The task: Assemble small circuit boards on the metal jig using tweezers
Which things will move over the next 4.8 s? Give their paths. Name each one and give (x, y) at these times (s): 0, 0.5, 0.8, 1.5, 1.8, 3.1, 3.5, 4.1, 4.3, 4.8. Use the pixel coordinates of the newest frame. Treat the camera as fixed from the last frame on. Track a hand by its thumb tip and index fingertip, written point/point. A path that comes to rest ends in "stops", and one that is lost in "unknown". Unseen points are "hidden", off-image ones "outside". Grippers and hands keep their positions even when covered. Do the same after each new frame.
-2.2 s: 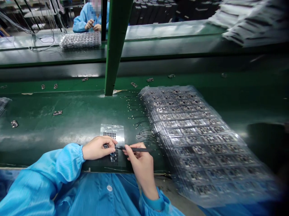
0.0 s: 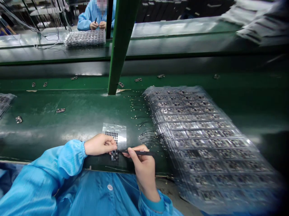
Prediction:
black tweezers: (138, 152) (137, 152) (137, 153) (131, 152) (131, 151) (135, 150) (132, 149) stops
small circuit board with wire: (114, 155) (114, 155) (114, 155) (114, 152) (114, 153) (98, 118) (79, 80) (73, 81) stops
small circuit board with wire: (138, 79) (138, 79) (138, 79) (138, 79) (138, 79) hidden hidden hidden (99, 69) (113, 151)
left hand: (117, 148)/(114, 150) (117, 148)/(114, 150) (118, 150)/(115, 150) (117, 146)/(114, 148) (114, 148)/(116, 149) (102, 113)/(102, 114) (81, 80)/(78, 78) (106, 80)/(105, 80) (97, 75)/(98, 78) (112, 139)/(110, 142)
right hand: (129, 148)/(130, 152) (128, 147)/(130, 152) (128, 148)/(129, 152) (122, 149)/(121, 144) (118, 148)/(121, 147) (131, 145)/(127, 137) (130, 144)/(125, 138) unknown

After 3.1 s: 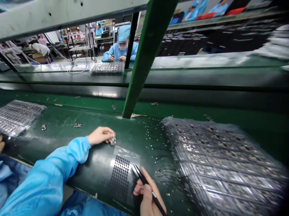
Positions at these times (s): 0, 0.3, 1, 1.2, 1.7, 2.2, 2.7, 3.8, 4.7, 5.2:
black tweezers: (149, 188) (146, 186) (147, 187) (147, 188) (145, 186) (146, 187) (144, 187) (143, 187) (155, 198) (152, 192)
small circuit board with wire: (112, 140) (100, 102) (94, 102) stops
small circuit board with wire: hidden hidden hidden (117, 96) (124, 178) (127, 179) (124, 176) (123, 181) (125, 183) (125, 182)
left hand: (115, 135)/(115, 135) (99, 100)/(97, 98) (123, 103)/(121, 103) (115, 98)/(115, 100) (123, 166)/(121, 169) (120, 198)/(112, 194) (127, 170)/(128, 171) (125, 173)/(124, 176) (126, 174)/(124, 177) (126, 175)/(124, 178)

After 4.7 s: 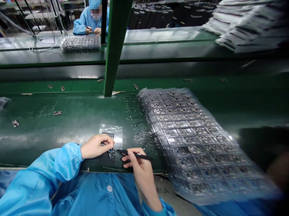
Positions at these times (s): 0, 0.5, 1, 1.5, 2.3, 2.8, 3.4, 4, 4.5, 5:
black tweezers: (135, 155) (133, 152) (133, 152) (135, 152) (132, 152) (132, 152) (132, 152) (136, 155) (127, 151) (128, 150)
right hand: (129, 150)/(127, 152) (122, 148)/(125, 153) (122, 148)/(125, 153) (126, 147)/(128, 151) (123, 148)/(126, 151) (122, 147)/(125, 151) (122, 148)/(125, 152) (128, 147)/(124, 143) (115, 147)/(118, 145) (115, 148)/(118, 144)

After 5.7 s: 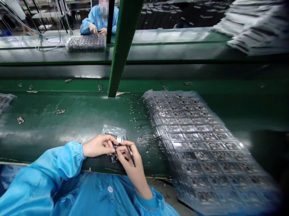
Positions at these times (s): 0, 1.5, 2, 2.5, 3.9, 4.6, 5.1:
black tweezers: (130, 152) hidden (133, 149) (133, 152) (126, 147) stops
small circuit board with wire: (114, 157) (115, 154) (83, 76) (51, 82) stops
small circuit board with wire: (61, 112) (61, 112) (61, 111) (60, 110) (113, 143) (111, 145) (111, 144)
left hand: (116, 152)/(118, 146) (117, 156)/(120, 149) (81, 84)/(79, 83) (64, 114)/(65, 109) (115, 141)/(118, 137) (111, 138)/(112, 140) (113, 141)/(112, 142)

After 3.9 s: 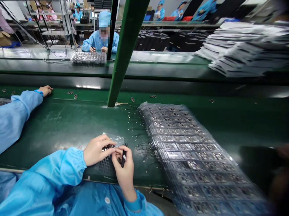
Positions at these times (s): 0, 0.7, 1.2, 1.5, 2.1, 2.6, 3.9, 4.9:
black tweezers: (124, 155) (124, 156) (125, 156) (140, 160) (140, 165) (134, 163) (136, 162) (134, 161)
small circuit board with wire: (113, 150) (110, 152) (110, 151) (107, 147) (112, 160) stops
left hand: (115, 149)/(117, 144) (110, 146)/(111, 148) (112, 149)/(111, 150) (109, 144)/(108, 147) (114, 154)/(112, 157) stops
right hand: (114, 152)/(118, 148) (113, 152)/(118, 149) (114, 152)/(119, 150) (133, 154)/(127, 148) (130, 158)/(130, 157) (125, 157)/(128, 161) (128, 155)/(129, 160) (125, 156)/(126, 160)

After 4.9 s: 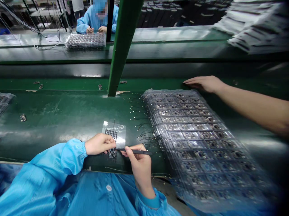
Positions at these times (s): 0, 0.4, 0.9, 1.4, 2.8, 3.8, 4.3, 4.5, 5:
black tweezers: (135, 151) (135, 151) (135, 151) (137, 152) (129, 150) (135, 155) (130, 150) stops
small circuit board with wire: (112, 153) (112, 153) (112, 153) (112, 148) (113, 153) (101, 129) (58, 78) stops
small circuit board with wire: (123, 82) (123, 82) (123, 82) (123, 82) (123, 82) (123, 82) (123, 82) (123, 82) (90, 77)
left hand: (117, 146)/(113, 148) (118, 147)/(113, 148) (117, 148)/(114, 149) (116, 143)/(114, 144) (116, 148)/(118, 144) (106, 125)/(106, 123) (61, 81)/(56, 79) (85, 86)/(85, 82) (87, 82)/(88, 82)
right hand: (126, 147)/(128, 151) (126, 146)/(128, 150) (125, 146)/(127, 151) (132, 146)/(128, 145) (119, 149)/(121, 147) (128, 147)/(123, 144) (128, 145)/(123, 139) stops

